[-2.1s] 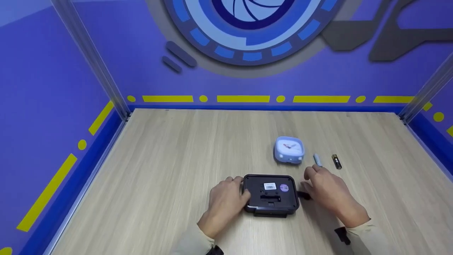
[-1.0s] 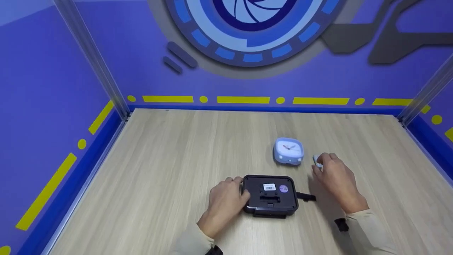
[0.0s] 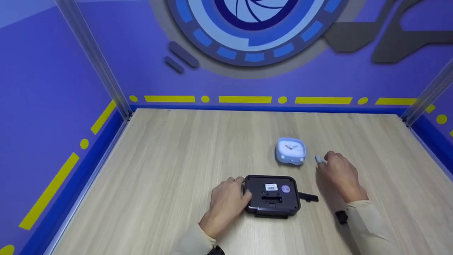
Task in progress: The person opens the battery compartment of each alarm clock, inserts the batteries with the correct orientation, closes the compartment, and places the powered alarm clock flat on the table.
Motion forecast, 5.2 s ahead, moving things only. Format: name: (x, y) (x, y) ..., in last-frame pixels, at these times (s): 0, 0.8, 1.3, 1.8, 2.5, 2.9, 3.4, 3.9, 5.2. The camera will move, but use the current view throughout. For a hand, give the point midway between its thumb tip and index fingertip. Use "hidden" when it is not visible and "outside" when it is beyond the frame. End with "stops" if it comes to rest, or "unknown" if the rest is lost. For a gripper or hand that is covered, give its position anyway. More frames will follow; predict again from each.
light blue battery: (320, 161) (318, 163) (318, 164) (320, 165) (321, 166) (314, 168) (308, 170) (297, 176) (277, 196)
right hand: (325, 165) (325, 169) (327, 171) (329, 171) (328, 172) (321, 174) (315, 177) (305, 181) (286, 199)

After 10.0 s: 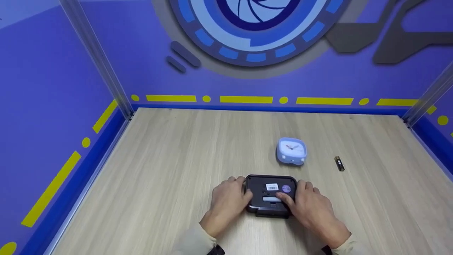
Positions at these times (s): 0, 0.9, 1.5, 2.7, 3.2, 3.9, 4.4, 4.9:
right hand: (292, 195) (292, 197) (292, 196) (308, 196) (308, 198) (308, 199) (309, 195) (311, 194)

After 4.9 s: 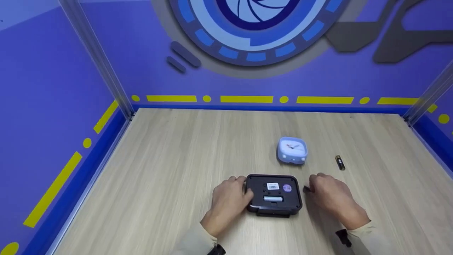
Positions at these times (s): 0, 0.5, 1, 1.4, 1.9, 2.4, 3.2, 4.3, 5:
black battery cover: (307, 188) (307, 184) (300, 182) (293, 185) (282, 191) (274, 197) (270, 198) stops
right hand: (312, 193) (316, 187) (308, 185) (303, 190) (292, 196) (284, 202) (278, 201) stops

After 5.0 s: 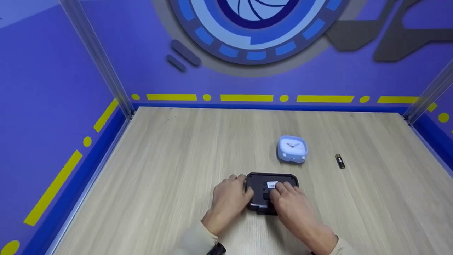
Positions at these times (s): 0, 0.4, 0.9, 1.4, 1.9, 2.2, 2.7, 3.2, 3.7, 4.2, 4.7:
right hand: (279, 199) (277, 199) (280, 193) (285, 189) (290, 193) stops

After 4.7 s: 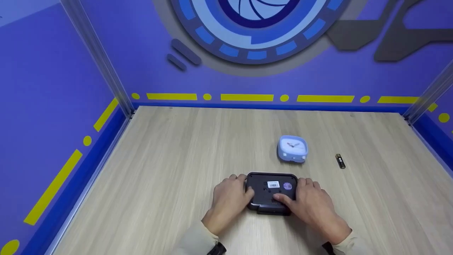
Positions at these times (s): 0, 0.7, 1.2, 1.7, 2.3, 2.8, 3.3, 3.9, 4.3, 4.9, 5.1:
black alarm clock: (273, 193) (273, 193) (273, 193) (275, 191) (274, 189) (273, 188) (272, 186) stops
left hand: (249, 185) (248, 187) (247, 186) (249, 185) (254, 186) (253, 181) (256, 177) (262, 174) (262, 175) (265, 177) (266, 178)
right hand: (291, 193) (300, 189) (299, 189) (300, 186) (297, 185) (288, 185) (287, 187) (287, 185) (287, 185) (283, 184) (284, 183)

